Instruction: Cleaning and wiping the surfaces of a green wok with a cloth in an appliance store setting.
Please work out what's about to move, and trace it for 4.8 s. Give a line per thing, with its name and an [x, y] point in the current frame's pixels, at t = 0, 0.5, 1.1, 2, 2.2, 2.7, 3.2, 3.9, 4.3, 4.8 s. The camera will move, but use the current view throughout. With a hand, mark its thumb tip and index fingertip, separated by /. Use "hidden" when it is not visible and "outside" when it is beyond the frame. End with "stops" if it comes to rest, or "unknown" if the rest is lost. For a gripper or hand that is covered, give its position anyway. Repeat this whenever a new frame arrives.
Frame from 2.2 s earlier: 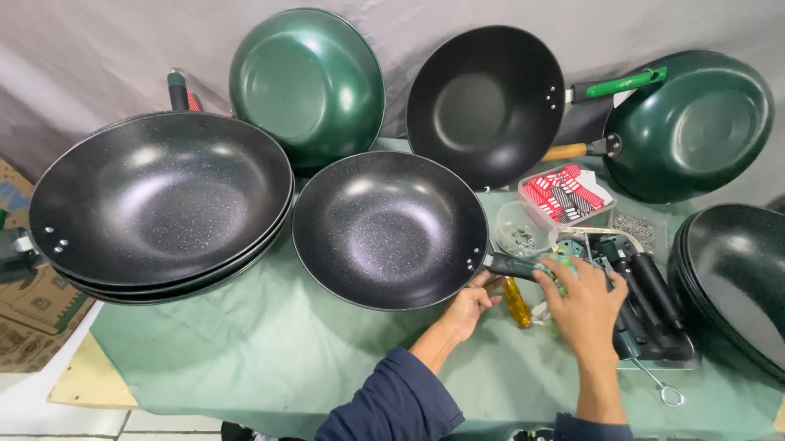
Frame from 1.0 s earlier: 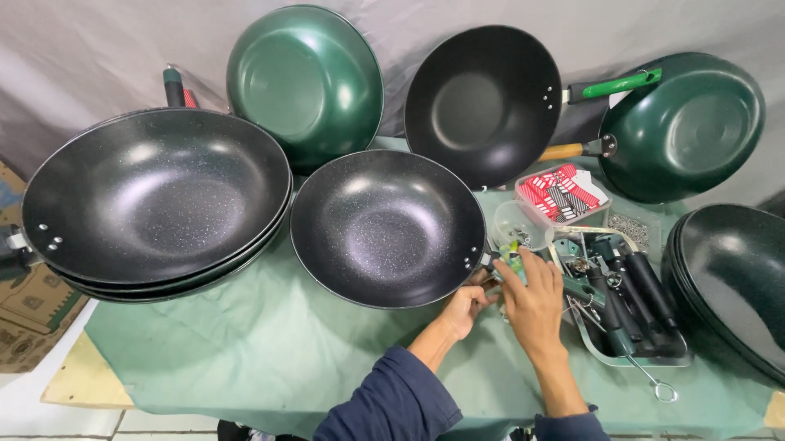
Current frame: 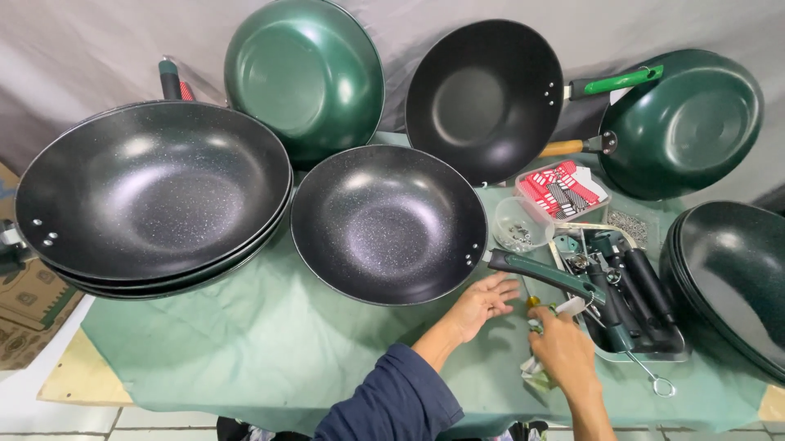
green wok with dark handle and tag: [390, 225] [390, 225] [390, 225] [404, 233] [414, 243] [468, 242] [441, 205] [436, 194] [435, 196] [423, 205]
green patterned cloth: [545, 349] [551, 321] [516, 307] [539, 304] [545, 295] [583, 235] [556, 194] [503, 110] [453, 100] [440, 110]
left hand: [505, 304]/[512, 273] [509, 306]/[522, 281] [460, 296]/[477, 280] [455, 292]/[447, 290] [469, 279]/[462, 274] [451, 204]/[454, 206] [355, 209]/[364, 215] [348, 240]/[358, 248] [353, 244]/[363, 249] [294, 204]/[303, 175]
right hand: [538, 334]/[532, 316] [545, 327]/[542, 302] [517, 279]/[526, 265] [558, 269]/[570, 246] [566, 265]/[583, 240] [607, 221]/[647, 197] [568, 164]/[601, 135] [487, 83]/[506, 66] [417, 48]/[420, 57] [403, 81]/[406, 81]

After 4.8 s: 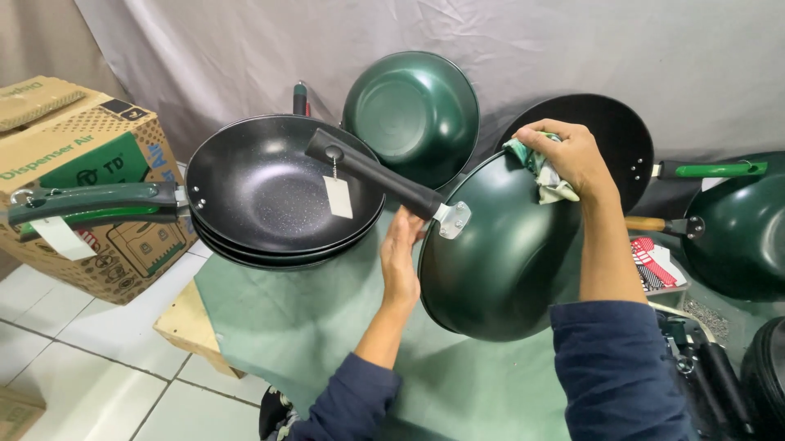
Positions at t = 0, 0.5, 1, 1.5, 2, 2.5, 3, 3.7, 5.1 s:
green wok with dark handle and tag: [503, 245] [499, 245] [501, 245] [504, 248] [520, 246] [516, 240] [526, 242] [517, 244] [518, 245]
green patterned cloth: [542, 165] [541, 170] [541, 169] [489, 193] [470, 208] [450, 217] [441, 219] [454, 223] [466, 215]
left hand: [402, 218]/[410, 197] [308, 143]/[337, 123] [409, 201]/[421, 181] [401, 195]/[430, 184] [407, 196]/[428, 190] [395, 193]/[417, 190] [444, 208]/[420, 187] [450, 207]/[425, 182] [492, 244]/[472, 226]
right hand: [516, 136]/[515, 136] [513, 138]/[513, 135] [513, 142]/[514, 139] [504, 156]/[484, 137] [477, 181]/[475, 171] [425, 232]/[429, 210] [454, 211]/[441, 183] [555, 140]/[555, 145] [567, 147]/[556, 152]

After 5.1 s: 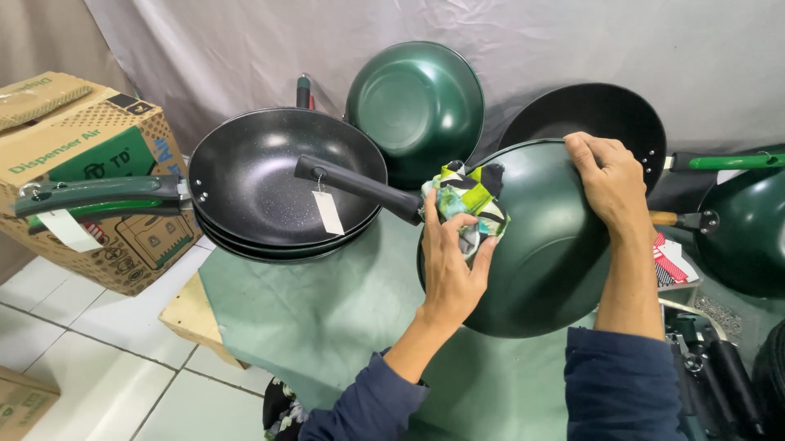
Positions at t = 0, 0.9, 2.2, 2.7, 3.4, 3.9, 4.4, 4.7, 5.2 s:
green patterned cloth: [466, 208] [427, 191] [392, 144] [417, 159] [435, 170] [430, 173] [355, 140] [397, 168] [357, 130]
left hand: [493, 238]/[472, 219] [433, 214]/[432, 197] [398, 166]/[397, 146] [417, 177]/[420, 160] [434, 192]/[438, 174] [431, 204]/[433, 183] [369, 171]/[356, 152] [410, 202]/[400, 182] [369, 165]/[363, 141]
right hand: [572, 138]/[562, 143] [575, 140]/[565, 144] [585, 139]/[578, 144] [583, 140]/[574, 147] [586, 143]/[579, 145] [588, 142]/[582, 144] [598, 146]/[588, 148] [591, 143]/[582, 146] [597, 145]/[589, 145]

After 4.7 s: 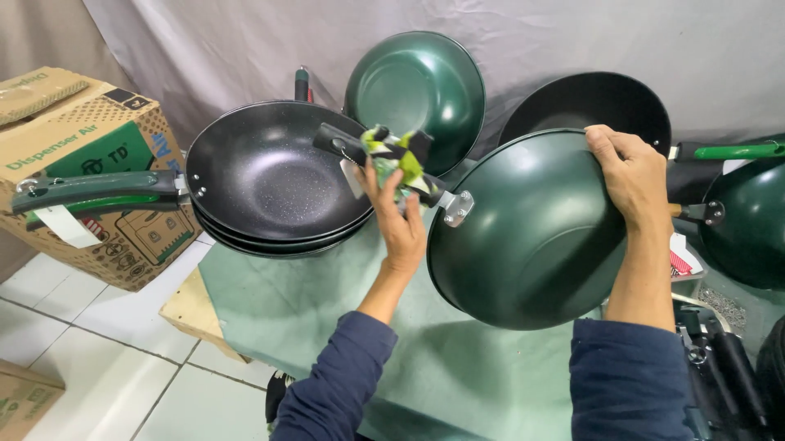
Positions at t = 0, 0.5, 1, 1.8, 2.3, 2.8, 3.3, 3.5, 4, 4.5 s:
green patterned cloth: [395, 159] [354, 121] [410, 139] [371, 133] [413, 158] [436, 174] [415, 162] [440, 182] [434, 176] [427, 168]
left hand: [409, 194]/[398, 173] [367, 156]/[360, 132] [412, 169]/[413, 146] [374, 155]/[370, 132] [408, 186]/[414, 156] [429, 199]/[438, 174] [416, 195]/[419, 171] [424, 213]/[438, 192] [430, 209]/[433, 188] [424, 202]/[428, 180]

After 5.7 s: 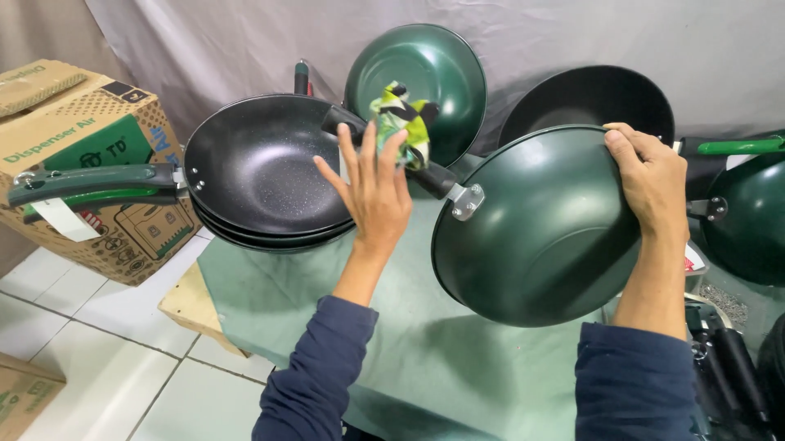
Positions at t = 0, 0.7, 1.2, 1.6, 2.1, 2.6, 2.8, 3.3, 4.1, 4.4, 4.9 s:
green wok with dark handle and tag: [536, 225] [525, 224] [528, 225] [524, 225] [525, 228] [523, 225] [520, 224] [513, 217] [508, 205] [509, 206] [502, 203]
green patterned cloth: [402, 127] [397, 135] [466, 184] [528, 318] [536, 372] [514, 369] [514, 369] [514, 369] [501, 367] [560, 290] [453, 209]
left hand: [397, 160]/[403, 134] [394, 166]/[394, 138] [451, 211]/[459, 189] [503, 340]/[523, 329] [521, 402]/[536, 379] [437, 212]/[440, 195] [441, 195]/[457, 211] [429, 180]/[439, 199] [422, 177]/[435, 187] [420, 182]/[434, 191] [415, 188]/[432, 205]
right hand: [614, 137]/[602, 136] [594, 132]/[585, 128] [593, 131]/[582, 127] [592, 133]/[576, 127] [596, 133]/[578, 130] [588, 131]/[572, 126] [587, 129]/[571, 125] [598, 210]/[596, 194] [511, 375]/[499, 356] [566, 316]/[580, 289] [436, 233]/[429, 219]

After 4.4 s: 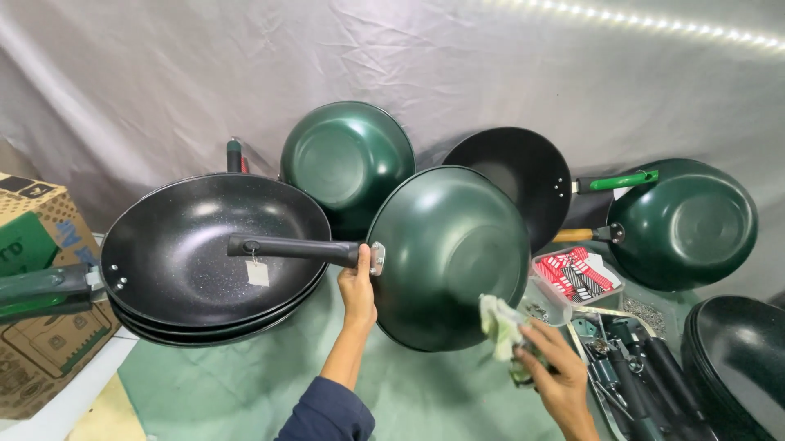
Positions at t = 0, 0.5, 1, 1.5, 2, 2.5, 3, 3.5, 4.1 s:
green patterned cloth: [508, 333] [398, 275] [426, 177] [442, 173] [415, 189] [518, 208] [484, 247] [525, 253] [454, 267]
left hand: [363, 247]/[378, 253] [360, 253]/[379, 267] [361, 253]/[374, 276] [358, 252]/[374, 271] [357, 253]/[372, 269] [358, 249]/[371, 266] [353, 252]/[363, 260] stops
right hand: [519, 356]/[525, 327] [385, 297]/[377, 285] [431, 187]/[418, 174] [436, 188]/[436, 181] [402, 203]/[400, 197] [526, 210]/[524, 204] [478, 268]/[479, 251] [522, 263]/[528, 253] [436, 292]/[431, 280]

